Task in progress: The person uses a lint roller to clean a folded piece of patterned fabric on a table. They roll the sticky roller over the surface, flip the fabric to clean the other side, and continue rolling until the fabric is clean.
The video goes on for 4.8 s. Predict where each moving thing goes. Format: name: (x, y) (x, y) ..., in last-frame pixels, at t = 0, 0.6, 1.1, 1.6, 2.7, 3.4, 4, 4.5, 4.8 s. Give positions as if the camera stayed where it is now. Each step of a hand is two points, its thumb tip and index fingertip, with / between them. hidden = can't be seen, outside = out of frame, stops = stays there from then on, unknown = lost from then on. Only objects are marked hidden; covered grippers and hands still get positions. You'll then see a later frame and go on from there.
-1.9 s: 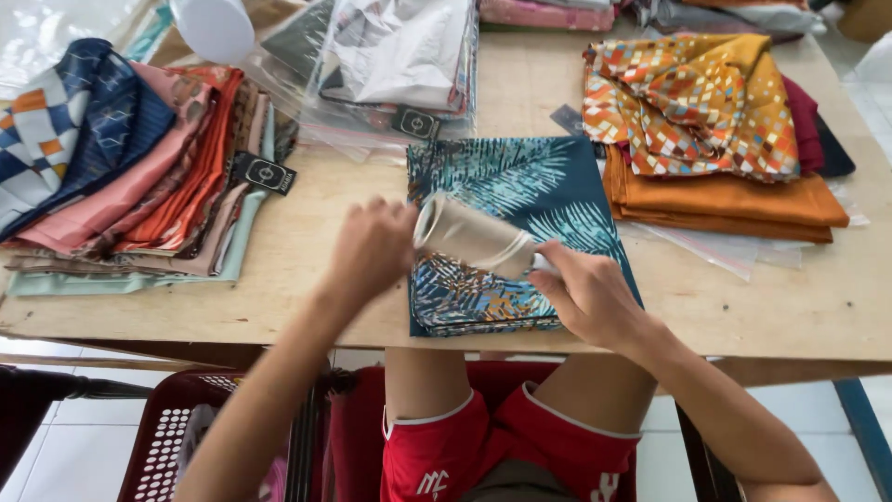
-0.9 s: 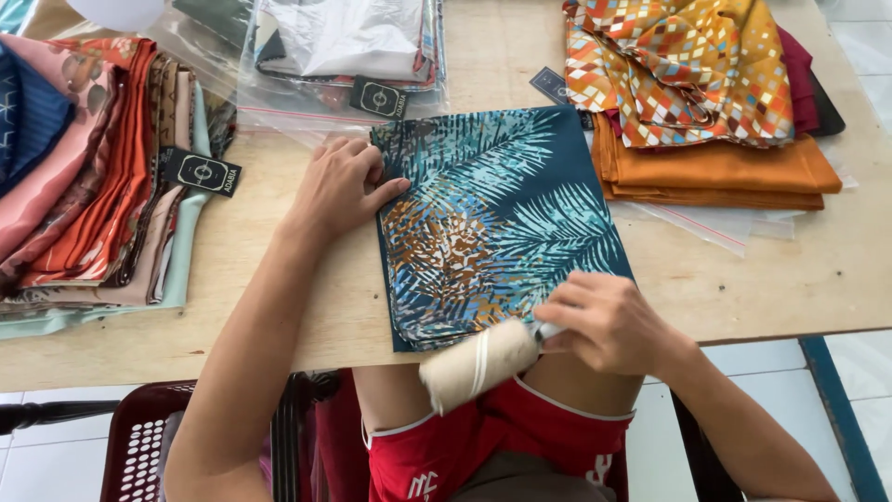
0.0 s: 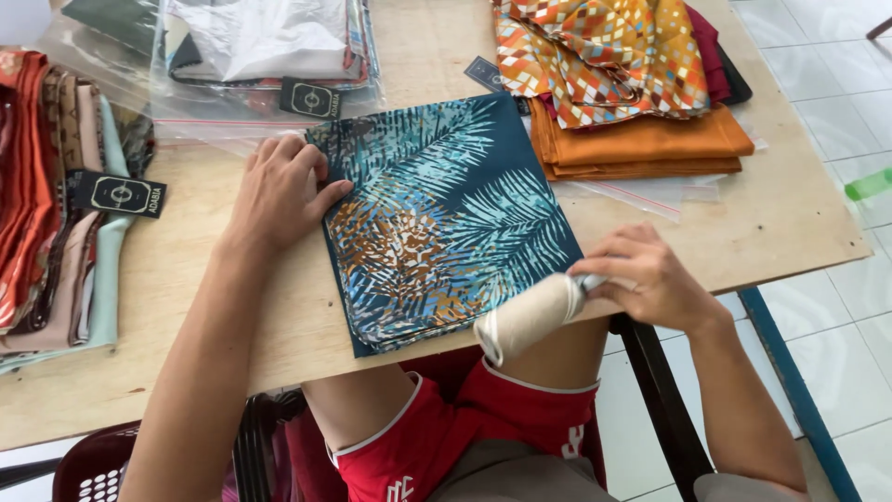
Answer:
lint roller: (542, 310) (603, 244) (598, 243) (577, 231) (539, 187) (530, 152) (524, 125) (502, 130) (510, 129)
left hand: (349, 185)/(318, 175) (348, 187)/(318, 182) (348, 186)/(319, 181) (348, 182)/(318, 175) (350, 183)/(321, 175) (350, 181)/(334, 160) (350, 180)/(351, 163) stops
right hand: (582, 294)/(571, 270) (644, 255)/(640, 223) (637, 258)/(633, 226) (609, 247)/(608, 222) (574, 214)/(576, 184) (559, 193)/(568, 160) (541, 174)/(566, 168) (520, 179)/(555, 184) (525, 172)/(563, 190)

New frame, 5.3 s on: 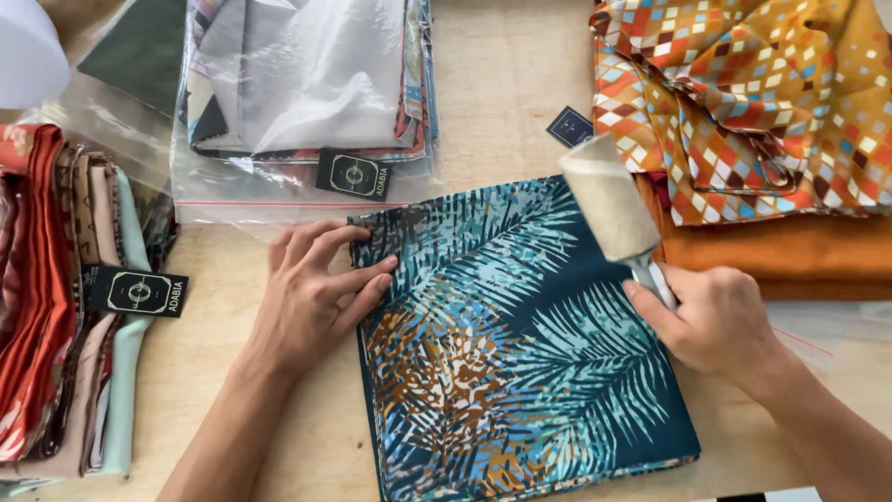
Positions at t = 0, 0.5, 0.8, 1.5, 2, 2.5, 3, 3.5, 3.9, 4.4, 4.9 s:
lint roller: (622, 220) (620, 220) (633, 214) (601, 207) (537, 185) (521, 165) (517, 178) (430, 202) (430, 163) (428, 166) (436, 162)
left hand: (386, 282)/(395, 265) (387, 281)/(394, 265) (389, 280)/(394, 268) (383, 277)/(388, 266) (382, 280)/(387, 267) (379, 280)/(384, 265) (379, 282)/(385, 268) (381, 286)/(383, 276) (380, 284)/(385, 271) (380, 285)/(385, 272) (374, 280)/(377, 272)
right hand: (634, 287)/(669, 307) (634, 283)/(675, 302) (668, 252)/(685, 226) (644, 227)/(661, 192) (580, 195)/(593, 161) (567, 179)/(571, 148) (560, 189)/(567, 159) (480, 205)/(481, 173) (475, 182)/(481, 152) (473, 182)/(480, 154) (482, 182)/(489, 149)

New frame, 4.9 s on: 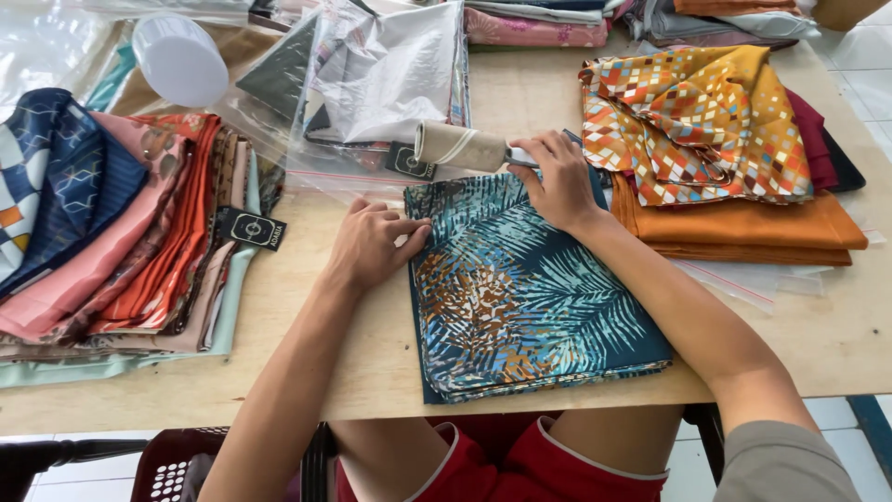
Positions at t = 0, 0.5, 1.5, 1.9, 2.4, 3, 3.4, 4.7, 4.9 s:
lint roller: (475, 151) (473, 169) (539, 221) (532, 227) (529, 234) (547, 214) (586, 183) (599, 201) (608, 222)
left hand: (427, 229)/(427, 228) (427, 230)/(428, 226) (425, 232)/(426, 224) (426, 231)/(427, 224) (427, 231)/(428, 223) (432, 232)/(440, 188) (454, 258)/(455, 210) (454, 263)/(457, 220) (454, 266)/(457, 221)
right hand: (507, 165)/(512, 143) (506, 185)/(514, 164) (573, 237)/(573, 206) (571, 245)/(571, 216) (564, 251)/(565, 226) (583, 235)/(588, 213) (617, 222)/(626, 199) (629, 246)/(635, 227) (634, 270)/(644, 248)

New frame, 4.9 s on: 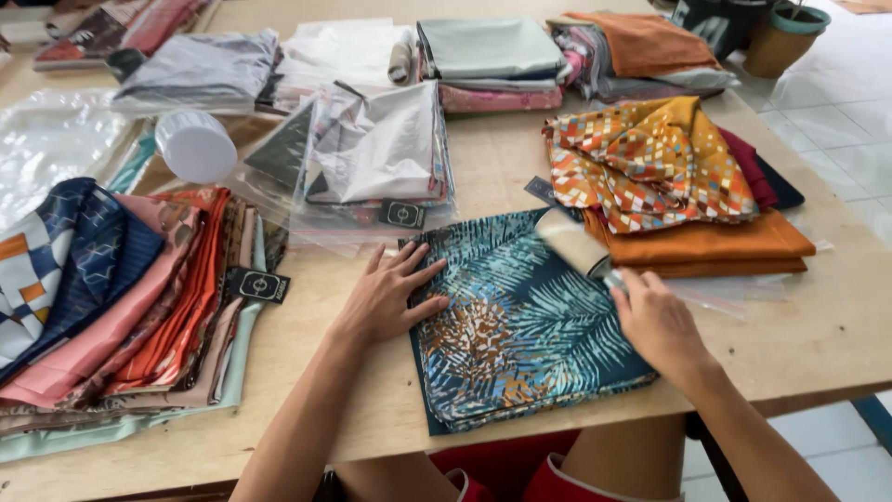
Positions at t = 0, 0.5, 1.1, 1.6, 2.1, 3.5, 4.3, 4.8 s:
lint roller: (583, 252) (603, 286) (644, 303) (649, 315) (640, 319) (459, 288) (437, 281) (552, 253)
left hand: (446, 303)/(445, 262) (444, 304)/(444, 262) (443, 306)/(444, 262) (443, 305)/(444, 262) (436, 291)/(441, 263) (388, 249)/(393, 223) (378, 246)/(389, 222) (406, 254)/(405, 222)
right hand: (612, 293)/(619, 273) (639, 337)/(642, 310) (683, 357)/(686, 326) (694, 368)/(692, 335) (687, 373)/(688, 342) (505, 324)/(500, 295) (479, 325)/(469, 292) (592, 292)/(589, 265)

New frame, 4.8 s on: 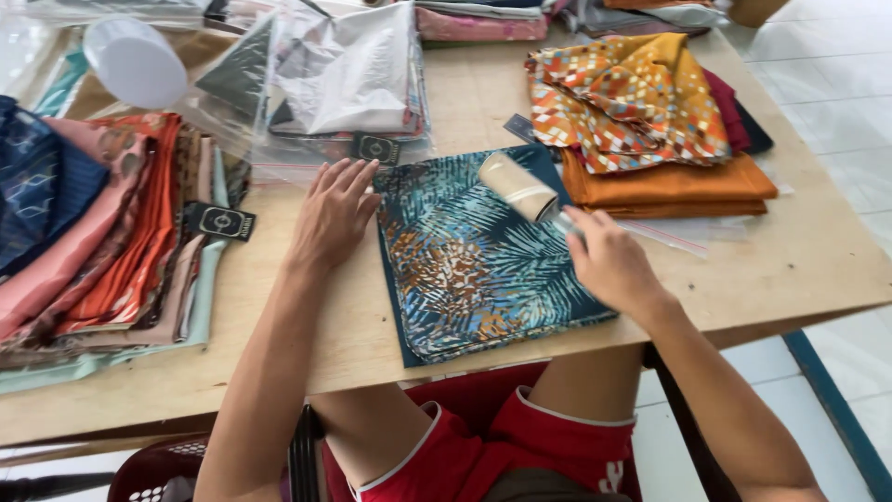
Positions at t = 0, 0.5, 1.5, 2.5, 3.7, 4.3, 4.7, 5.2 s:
lint roller: (530, 197) (531, 115) outside (577, 298) (571, 209) (576, 277) (618, 292) (672, 273)
folded teal palm-print fabric: (491, 254) (496, 252) (500, 104) (498, 286) (494, 277) stops
left hand: (379, 197)/(378, 161) (406, 191)/(386, 162) (380, 24)/(370, 7) (441, 368)/(456, 356) (435, 272)/(437, 220) stops
right hand: (567, 236)/(565, 209) (548, 156)/(564, 153) outside (620, 318)/(607, 300) (583, 258)/(612, 264) (600, 325)/(610, 339) (638, 347)/(646, 355) (695, 328)/(703, 345)

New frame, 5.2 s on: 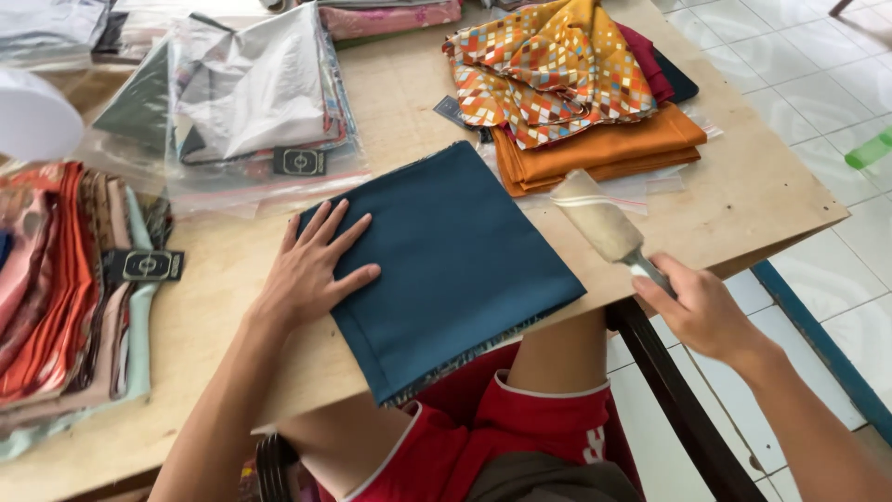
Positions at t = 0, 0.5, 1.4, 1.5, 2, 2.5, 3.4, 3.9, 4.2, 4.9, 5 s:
lint roller: (610, 230) (582, 306) (470, 234) (479, 254) (450, 272) (474, 395) (485, 157) (430, 193) (377, 165) (350, 195) (348, 200)
left hand: (376, 270)/(371, 216) (374, 262)/(360, 213) (375, 260)/(361, 211) (375, 259)/(361, 210) (356, 242)/(354, 205) (354, 242)/(354, 205) (483, 358)/(501, 299) (485, 355)/(518, 297) (484, 356)/(514, 299) (447, 303)/(437, 299) (393, 276)/(389, 281)
right hand: (640, 280)/(651, 295) (620, 285)/(605, 268) (513, 238)/(503, 215) (523, 254)/(509, 232) (503, 265)/(481, 244) (505, 328)/(480, 349) (528, 150)/(513, 130) (471, 176)/(451, 164) (420, 161)/(404, 143) (386, 222)/(396, 226) (375, 230)/(394, 223)

